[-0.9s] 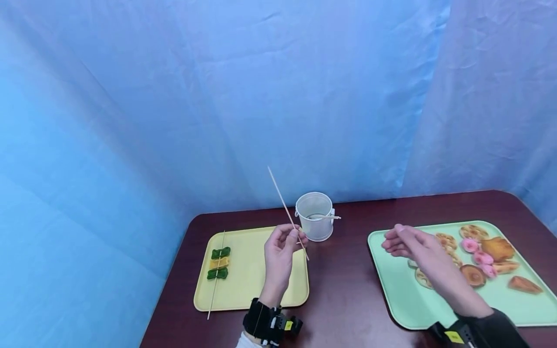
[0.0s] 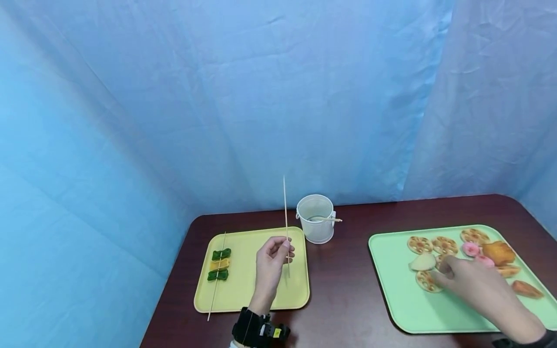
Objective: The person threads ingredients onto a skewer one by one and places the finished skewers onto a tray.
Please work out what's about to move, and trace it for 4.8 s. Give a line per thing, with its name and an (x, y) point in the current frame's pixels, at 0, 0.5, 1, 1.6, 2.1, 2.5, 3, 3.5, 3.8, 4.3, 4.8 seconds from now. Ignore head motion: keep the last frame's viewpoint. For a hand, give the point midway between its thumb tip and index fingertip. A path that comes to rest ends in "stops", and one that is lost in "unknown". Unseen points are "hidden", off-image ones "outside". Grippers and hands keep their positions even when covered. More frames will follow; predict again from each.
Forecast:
wooden skewer: (286, 224) (289, 228) (297, 232) (342, 248) (349, 252) (348, 253) (348, 251) (350, 248) (352, 248) (357, 247) (364, 241)
lotus root slice: (427, 281) (428, 279) (427, 279) (408, 245) (395, 219) (387, 215) (382, 216) (372, 222) (371, 224) (374, 227) (367, 236)
left hand: (291, 241) (292, 244) (294, 247) (324, 264) (331, 269) (330, 270) (331, 269) (335, 269) (337, 269) (344, 266) (351, 262)
right hand: (437, 276) (431, 280) (427, 277) (408, 242) (401, 219) (393, 215) (388, 216) (379, 221) (377, 224) (378, 229) (370, 236)

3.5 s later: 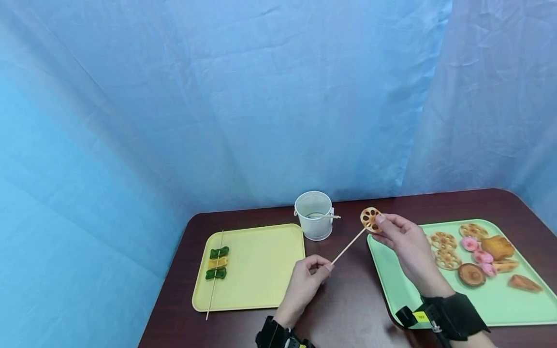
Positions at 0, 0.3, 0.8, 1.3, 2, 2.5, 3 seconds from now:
wooden skewer: (349, 246) (351, 245) (356, 245) (363, 238) (362, 237) (354, 239) (348, 242)
lotus root slice: (372, 219) (371, 222) (373, 224) (365, 233) (354, 245) (348, 248) (342, 252)
left hand: (334, 266) (336, 266) (342, 264) (350, 259) (352, 258) (344, 260) (338, 263)
right hand: (378, 218) (376, 221) (377, 226) (369, 233) (358, 244) (384, 234) (409, 244)

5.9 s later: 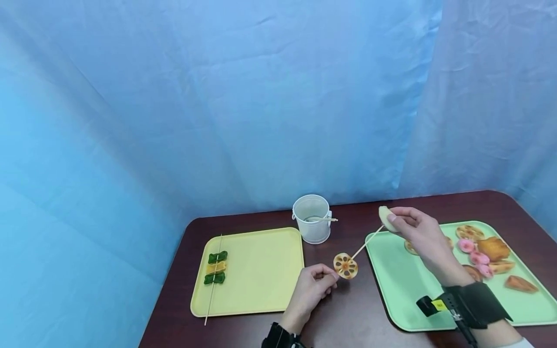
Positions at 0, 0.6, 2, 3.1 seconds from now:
pale onion wedge: (387, 218) (381, 222) (361, 240) (355, 245)
right hand: (391, 213) (384, 215) (364, 235) (391, 224)

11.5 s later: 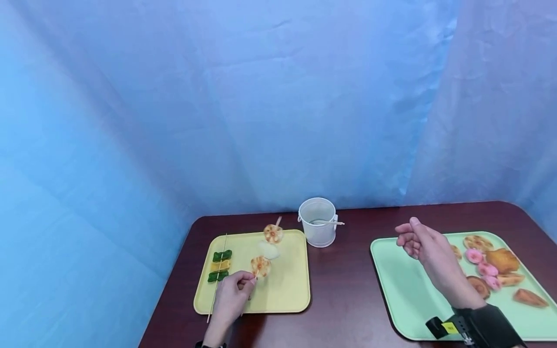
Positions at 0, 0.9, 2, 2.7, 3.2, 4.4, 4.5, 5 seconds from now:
wooden skewer: (265, 256) (237, 268) (236, 275) stops
lotus root slice: (260, 267) (236, 272) stops
pale onion wedge: (269, 250) (239, 258) stops
lotus root slice: (273, 234) (241, 244) stops
wooden skewer: hidden hidden (328, 222) (328, 222) (333, 221) (344, 219) (337, 222) (313, 235)
left hand: (259, 278) (236, 284) (304, 243) (316, 244) (317, 247) (310, 234) (310, 233) (319, 236)
right hand: (404, 226) (393, 231) (378, 235) (342, 226) (351, 222) (398, 221) (393, 225) (368, 239)

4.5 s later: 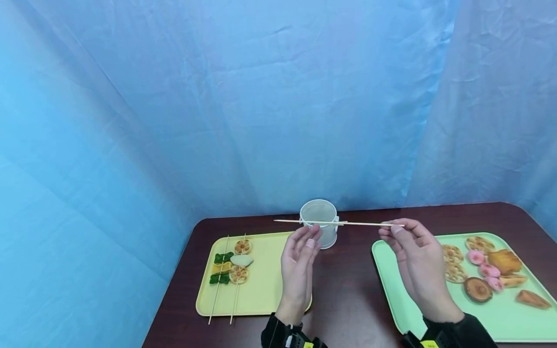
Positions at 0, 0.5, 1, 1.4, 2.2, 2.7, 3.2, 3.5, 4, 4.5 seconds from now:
wooden skewer: (339, 223) (315, 236) (305, 237) (298, 235) (295, 226) (312, 234) (328, 244) (333, 247) stops
left hand: (311, 234) (321, 238) (322, 237) (316, 236) (304, 241) (306, 246) (313, 253) (317, 256) stops
right hand: (394, 226) (369, 240) (358, 239) (350, 244) (386, 236) (432, 231) (452, 262) (458, 275) (468, 283) (461, 284)

